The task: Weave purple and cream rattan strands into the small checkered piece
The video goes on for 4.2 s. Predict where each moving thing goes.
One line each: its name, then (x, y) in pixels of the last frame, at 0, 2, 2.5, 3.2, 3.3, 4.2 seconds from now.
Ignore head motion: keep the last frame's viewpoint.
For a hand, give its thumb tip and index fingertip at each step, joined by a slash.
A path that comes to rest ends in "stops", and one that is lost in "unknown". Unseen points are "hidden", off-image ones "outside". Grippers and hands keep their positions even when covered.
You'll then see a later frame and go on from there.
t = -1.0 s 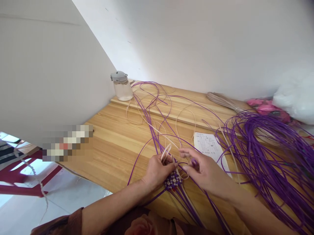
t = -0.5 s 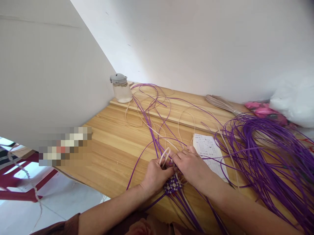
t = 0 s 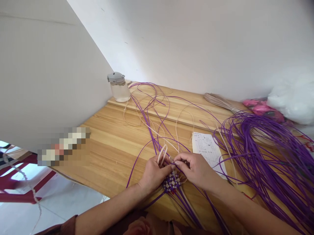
long cream rattan strand: (183, 179) (187, 166) (180, 149) (177, 140) (177, 140) (168, 138)
right hand: (177, 161)/(174, 165) (191, 95)/(194, 94) (182, 169)/(179, 169) (170, 157)/(171, 158) (169, 157)/(172, 159) (180, 164)/(175, 166)

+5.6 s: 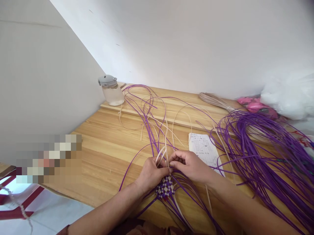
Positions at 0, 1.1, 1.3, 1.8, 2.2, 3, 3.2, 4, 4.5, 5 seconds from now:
long purple rattan strand: hidden (181, 171) (179, 173) (180, 171) (179, 172) (168, 179) (170, 167) (167, 166) (160, 166) (158, 165)
long cream rattan strand: (166, 145) (168, 145) (168, 145) (169, 145) (168, 145) (168, 144) (168, 141) (166, 138) (164, 134) (164, 133)
right hand: (172, 163)/(170, 164) (184, 167)/(183, 172) (184, 174)/(185, 177) (183, 170)/(180, 172) (181, 173)/(178, 175) (175, 179)/(172, 182) (174, 167)/(171, 166) (174, 167)/(163, 168) (167, 165)/(164, 168) (166, 163)/(161, 166)

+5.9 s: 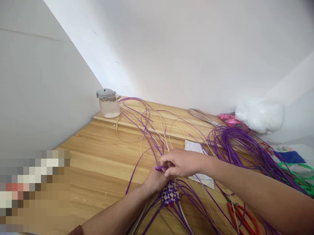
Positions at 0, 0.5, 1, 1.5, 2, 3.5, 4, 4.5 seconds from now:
long purple rattan strand: (158, 168) (138, 157) (100, 191) (115, 1) (93, 174) (79, 153) (30, 108) (88, 133)
right hand: (165, 175)/(167, 172) (164, 175)/(165, 175) (169, 169)/(160, 174) (130, 87)/(117, 109) (170, 171)/(171, 172) (122, 127)/(133, 133) (156, 164)/(159, 154) (152, 177)/(157, 171)

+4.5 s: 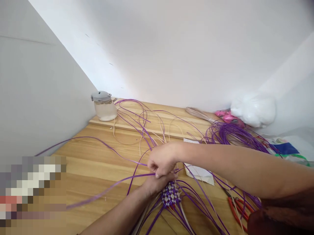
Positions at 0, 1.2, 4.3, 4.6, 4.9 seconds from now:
purple and cream checkered woven piece: (170, 195) (174, 197) hidden hidden (176, 198)
long purple rattan strand: (83, 138) (116, 138) (104, 143) (105, 168) (116, 146)
left hand: (176, 176)/(173, 175) (178, 180)/(176, 176) (152, 164)/(150, 168) (170, 176)/(170, 185) (180, 178)/(175, 183)
right hand: (152, 178)/(156, 172) (168, 173)/(168, 177) (139, 173)/(138, 178) (167, 188)/(166, 188) (184, 189)/(185, 192)

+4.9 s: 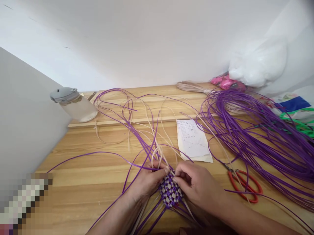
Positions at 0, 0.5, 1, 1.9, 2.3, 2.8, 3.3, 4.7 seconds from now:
purple and cream checkered woven piece: (170, 190) (170, 190) (170, 191) (173, 197) (175, 197) (174, 196) (171, 194) (169, 192)
long purple rattan strand: (86, 154) (88, 154) (85, 155) (89, 158) (89, 157) (87, 156) (79, 158) (72, 163)
left hand: (172, 168)/(169, 173) (172, 168)/(168, 171) (172, 170)/(169, 173) (176, 173)/(176, 178) (175, 176)/(173, 180) (175, 172)/(172, 180) (170, 169)/(167, 180) (167, 167)/(166, 175)
right hand: (179, 178)/(180, 181) (182, 176)/(181, 180) (179, 166)/(175, 167) (169, 169)/(174, 171) (170, 168)/(173, 171) (169, 166)/(173, 170) (175, 166)/(172, 162) (175, 178)/(178, 185)

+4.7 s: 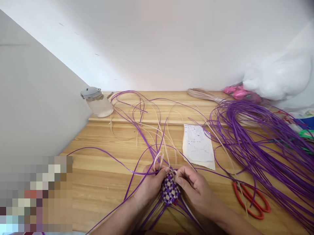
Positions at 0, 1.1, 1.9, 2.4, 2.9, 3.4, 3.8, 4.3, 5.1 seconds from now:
purple and cream checkered woven piece: (170, 189) (171, 194) (170, 193) (170, 188) (171, 190) (171, 189) (170, 188) (170, 193) (171, 197)
long purple rattan strand: (93, 148) (97, 149) (95, 151) (93, 150) (100, 152) (103, 163) (104, 162) (95, 155) (100, 148)
left hand: (170, 166)/(169, 173) (172, 171)/(172, 176) (174, 167)/(171, 176) (169, 166)/(167, 174) (170, 167)/(168, 174) (153, 165)/(161, 179) (157, 166)/(159, 186) (166, 165)/(165, 164) (173, 175)/(172, 172)
right hand: (177, 176)/(179, 183) (166, 146)/(171, 150) (167, 158)/(168, 165) (168, 152)/(173, 161) (168, 158)/(171, 166) (167, 159)/(174, 167) (168, 157)/(175, 165) (168, 157)/(173, 166) (160, 163)/(169, 169)

